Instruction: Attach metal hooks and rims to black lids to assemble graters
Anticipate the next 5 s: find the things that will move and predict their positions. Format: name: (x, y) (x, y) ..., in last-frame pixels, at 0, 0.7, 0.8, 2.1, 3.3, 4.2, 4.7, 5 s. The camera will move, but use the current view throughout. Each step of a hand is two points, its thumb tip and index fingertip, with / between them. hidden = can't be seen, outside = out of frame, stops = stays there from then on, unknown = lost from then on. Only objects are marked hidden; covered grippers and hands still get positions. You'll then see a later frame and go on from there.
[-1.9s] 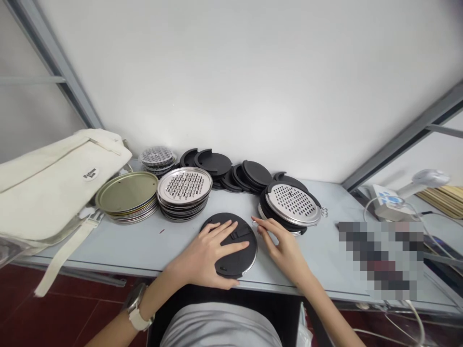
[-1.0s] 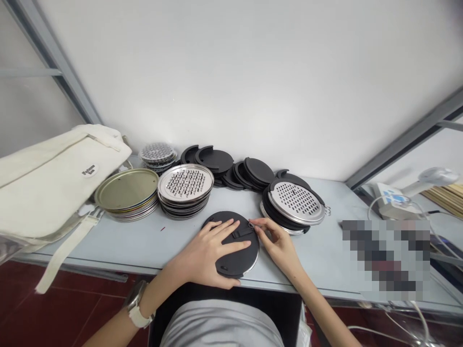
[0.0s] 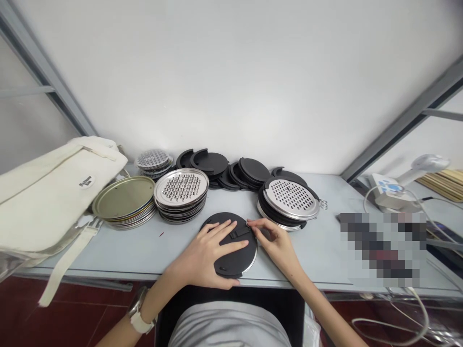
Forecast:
small metal wire hook: (252, 226) (255, 226) (255, 226) (254, 225) (250, 223) (251, 229) (252, 239) (252, 239)

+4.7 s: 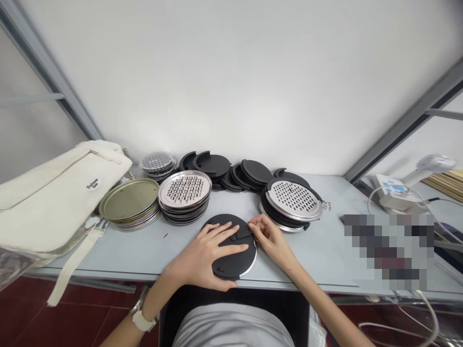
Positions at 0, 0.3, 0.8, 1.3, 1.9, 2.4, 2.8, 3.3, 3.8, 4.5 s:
small metal wire hook: (255, 240) (255, 241) (255, 240) (255, 239) (256, 238) (257, 233) (258, 228) (258, 223) (256, 223) (253, 225)
right hand: (250, 223)/(252, 228) (251, 223)/(254, 232) (250, 224)/(253, 231) (253, 224)/(254, 233) (254, 224)/(255, 231) (256, 225)/(255, 230) (256, 226)/(254, 231) (258, 223)/(257, 220) (255, 224)/(254, 221) (256, 222)/(261, 237)

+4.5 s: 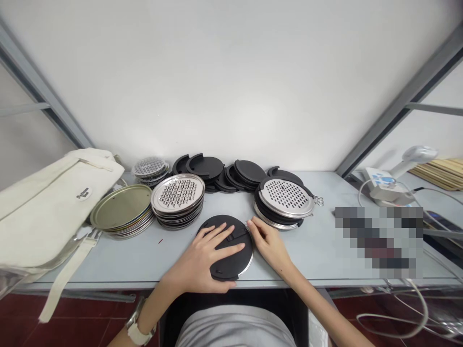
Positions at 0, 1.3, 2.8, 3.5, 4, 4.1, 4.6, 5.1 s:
round black lid with metal rim: (224, 247) (218, 239) (226, 248) stops
left hand: (229, 283)/(244, 247) (228, 266)/(238, 233) (227, 283)/(245, 248) stops
right hand: (249, 222)/(256, 237) (245, 230)/(248, 241) (248, 228)/(259, 241) (249, 228)/(259, 242) (249, 229)/(258, 244) (249, 230)/(259, 244) (250, 232)/(260, 243) (250, 234)/(260, 244)

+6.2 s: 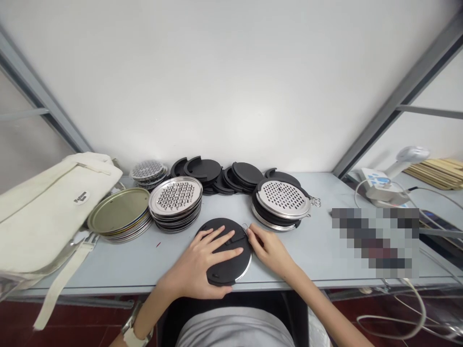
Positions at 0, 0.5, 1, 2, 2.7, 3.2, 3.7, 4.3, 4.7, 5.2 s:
right hand: (248, 232)/(254, 243) (248, 233)/(256, 247) (247, 234)/(256, 249) (247, 236)/(258, 248) (249, 233)/(256, 243) (248, 231)/(257, 244) (254, 231)/(252, 236) (248, 230)/(247, 235) (246, 231)/(246, 237) (248, 237)/(246, 239)

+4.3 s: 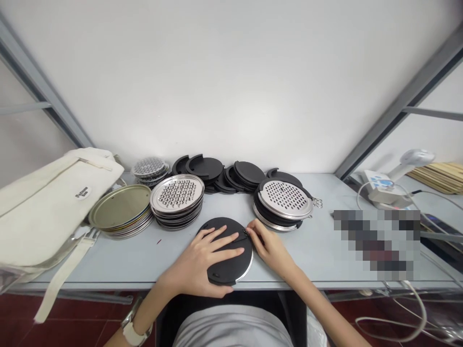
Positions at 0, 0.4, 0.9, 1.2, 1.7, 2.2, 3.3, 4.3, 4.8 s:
left hand: (225, 288)/(245, 252) (224, 287)/(244, 252) (225, 287)/(244, 251) (225, 287)/(244, 250) (226, 278)/(241, 243) (223, 290)/(244, 254) (228, 290)/(243, 250) unknown
right hand: (250, 229)/(248, 234) (247, 230)/(246, 236) (249, 236)/(247, 238) (250, 237)/(249, 239) (251, 234)/(245, 231) (250, 233)/(245, 235) (247, 238)/(244, 233) stops

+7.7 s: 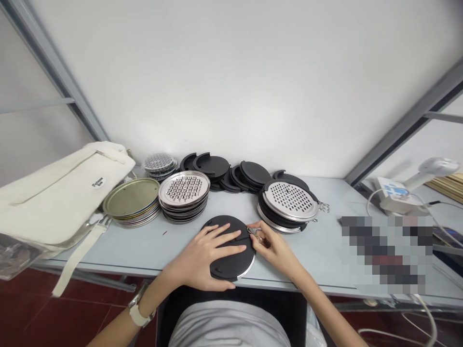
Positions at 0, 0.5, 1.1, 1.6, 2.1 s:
right hand: (251, 235)/(248, 231) (251, 236)/(248, 232) (250, 236)/(249, 232) (251, 236)/(249, 234) (254, 230)/(257, 237)

